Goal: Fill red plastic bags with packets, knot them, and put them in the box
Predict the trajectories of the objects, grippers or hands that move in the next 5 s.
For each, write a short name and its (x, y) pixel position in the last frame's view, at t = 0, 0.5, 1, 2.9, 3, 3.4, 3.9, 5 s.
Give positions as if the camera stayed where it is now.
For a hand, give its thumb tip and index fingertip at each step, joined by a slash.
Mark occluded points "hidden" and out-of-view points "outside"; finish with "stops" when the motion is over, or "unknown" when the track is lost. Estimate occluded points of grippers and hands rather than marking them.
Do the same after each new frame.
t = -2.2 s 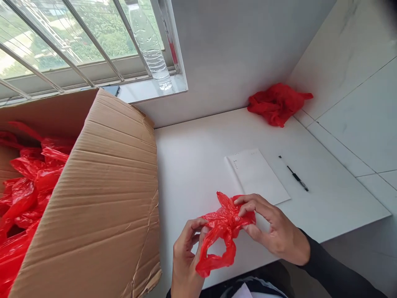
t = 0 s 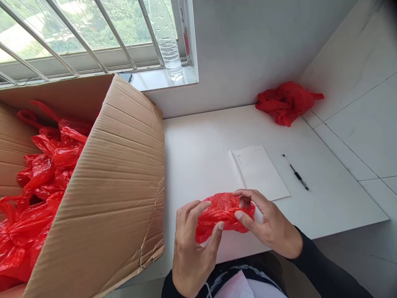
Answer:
red plastic bag with packets: (223, 214) (228, 215) (226, 217) (217, 223) (217, 226) (212, 221) (221, 227) (230, 213)
left hand: (209, 220)/(208, 210) (209, 224)/(210, 220) (201, 231)/(207, 222) (183, 221)/(167, 206) (186, 220)/(175, 210) (167, 218)/(166, 212) (182, 219)/(182, 215) (194, 226)/(192, 214)
right hand: (242, 209)/(239, 202) (257, 200)/(254, 202) (252, 210)/(250, 193) unknown

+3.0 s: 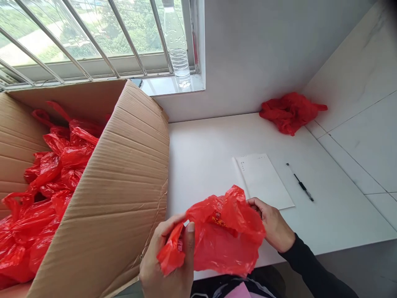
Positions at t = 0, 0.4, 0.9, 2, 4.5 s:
red plastic bag with packets: (220, 232) (216, 226) (227, 233) (236, 219) (237, 221)
left hand: (191, 224)/(180, 213) (172, 220)/(171, 214) (187, 223)/(187, 218) (199, 230)/(198, 217) (205, 239)/(204, 226)
right hand: (245, 211)/(244, 209) (252, 202)/(247, 206) (272, 199)/(270, 182) (248, 248)/(232, 248) (232, 206)/(232, 215)

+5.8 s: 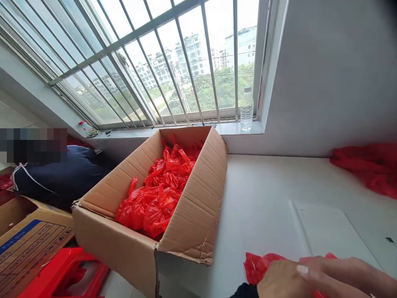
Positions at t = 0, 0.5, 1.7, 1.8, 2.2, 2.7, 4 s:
red plastic bag with packets: (311, 263) (282, 253) (288, 251) (287, 250) (282, 248) (282, 237) (276, 237)

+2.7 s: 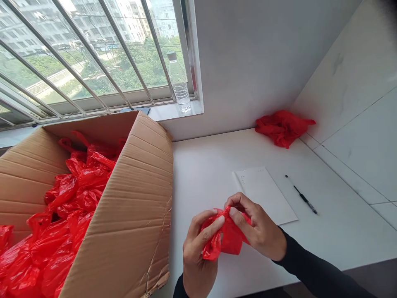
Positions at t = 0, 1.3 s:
left hand: (215, 234)/(225, 222) (193, 239)/(202, 244)
right hand: (231, 210)/(228, 214) (249, 204)/(247, 210)

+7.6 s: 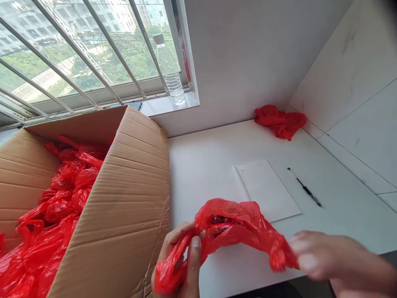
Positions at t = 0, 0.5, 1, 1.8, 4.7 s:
right hand: (289, 269)/(291, 256) (252, 225)/(243, 209) (245, 237)/(236, 237) (230, 230)/(221, 233) (231, 241)/(221, 227)

